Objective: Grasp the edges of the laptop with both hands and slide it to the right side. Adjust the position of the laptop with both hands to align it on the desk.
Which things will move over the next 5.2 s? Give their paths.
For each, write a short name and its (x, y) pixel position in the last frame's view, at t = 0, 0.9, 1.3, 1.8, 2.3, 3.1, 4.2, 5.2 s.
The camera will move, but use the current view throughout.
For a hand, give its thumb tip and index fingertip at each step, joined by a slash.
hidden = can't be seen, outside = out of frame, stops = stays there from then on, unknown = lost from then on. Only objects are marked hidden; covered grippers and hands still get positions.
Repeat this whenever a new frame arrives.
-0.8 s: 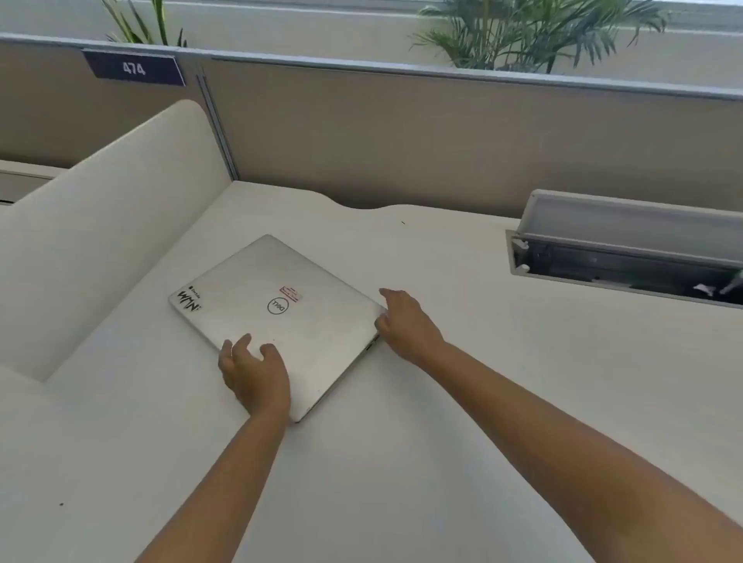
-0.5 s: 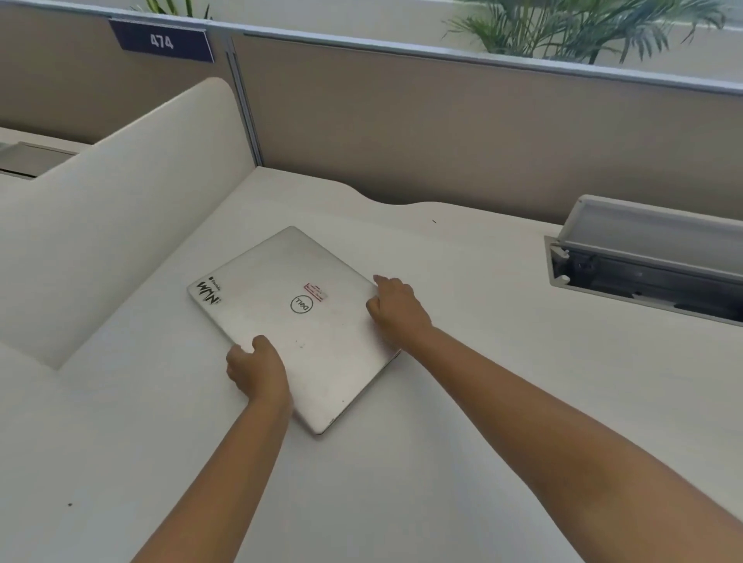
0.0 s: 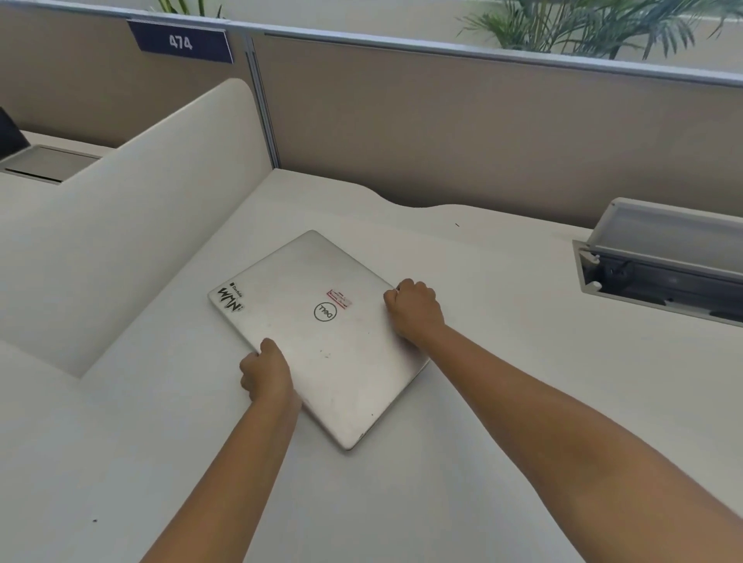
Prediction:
silver Dell laptop with stickers: (326, 323) (392, 362) (469, 427) (559, 490) (580, 504) (574, 495) (577, 498) (582, 499)
left hand: (269, 346)/(272, 350) (345, 404)/(352, 394) (437, 483)/(449, 487) (523, 540)/(524, 527) (537, 550)/(552, 556) (526, 544)/(529, 531) (540, 542)/(539, 541) (485, 493)/(457, 457)
right hand: (401, 298)/(400, 300) (468, 299)/(471, 319) (539, 346)/(534, 359) (636, 423)/(633, 442) (654, 436)/(653, 455) (647, 432)/(647, 445) (645, 434)/(644, 441) (644, 486)/(635, 445)

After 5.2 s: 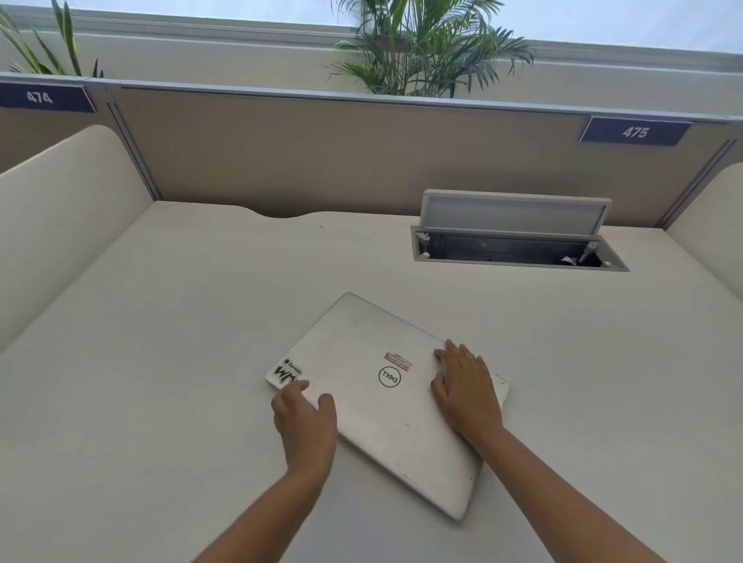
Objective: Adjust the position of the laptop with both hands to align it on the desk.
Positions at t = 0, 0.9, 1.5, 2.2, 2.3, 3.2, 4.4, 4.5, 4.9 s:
left hand: (318, 399)/(303, 384) (307, 343)/(295, 340) (328, 326)/(304, 358) (300, 360)/(283, 371) (298, 364)/(283, 375) (291, 371)/(286, 385) (290, 378)/(284, 387) (290, 381)/(283, 383) (293, 380)/(278, 381)
right hand: (440, 375)/(437, 351) (462, 405)/(505, 413) (456, 395)/(492, 417) (456, 363)/(470, 377) (455, 358)/(469, 373) (449, 347)/(463, 362) (447, 349)/(465, 361) (448, 350)/(467, 363) (450, 351)/(473, 363)

